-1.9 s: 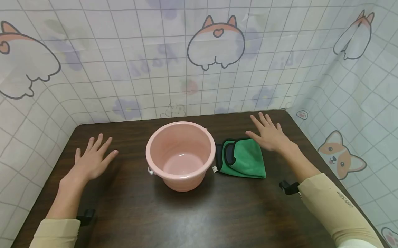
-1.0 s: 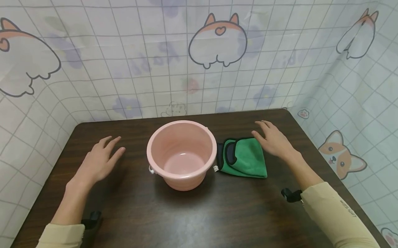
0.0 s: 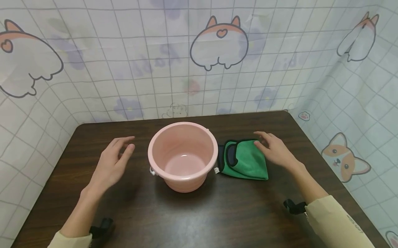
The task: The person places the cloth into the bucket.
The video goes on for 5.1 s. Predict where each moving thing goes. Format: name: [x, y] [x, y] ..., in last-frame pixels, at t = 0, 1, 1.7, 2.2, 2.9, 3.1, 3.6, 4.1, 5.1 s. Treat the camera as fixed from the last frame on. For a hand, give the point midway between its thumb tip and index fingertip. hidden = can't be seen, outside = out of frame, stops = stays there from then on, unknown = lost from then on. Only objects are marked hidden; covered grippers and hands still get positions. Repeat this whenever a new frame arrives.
green cloth with black trim: [246, 160] [246, 160] [246, 160] [245, 160] [242, 155] [242, 155] [240, 151] [239, 144] [240, 128]
left hand: [136, 141] [148, 145] [153, 147] stops
right hand: [252, 137] [253, 146] [251, 152] [251, 159] [248, 155] [249, 156] [247, 146] [246, 136] [249, 121]

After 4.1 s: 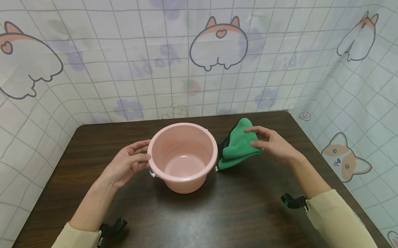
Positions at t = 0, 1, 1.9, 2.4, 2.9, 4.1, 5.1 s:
green cloth with black trim: [239, 145] [240, 128] [239, 114] [233, 107] [222, 108] [204, 123] [190, 135]
right hand: [246, 136] [249, 121] [250, 107] [245, 101] [234, 102] [214, 116] [198, 124]

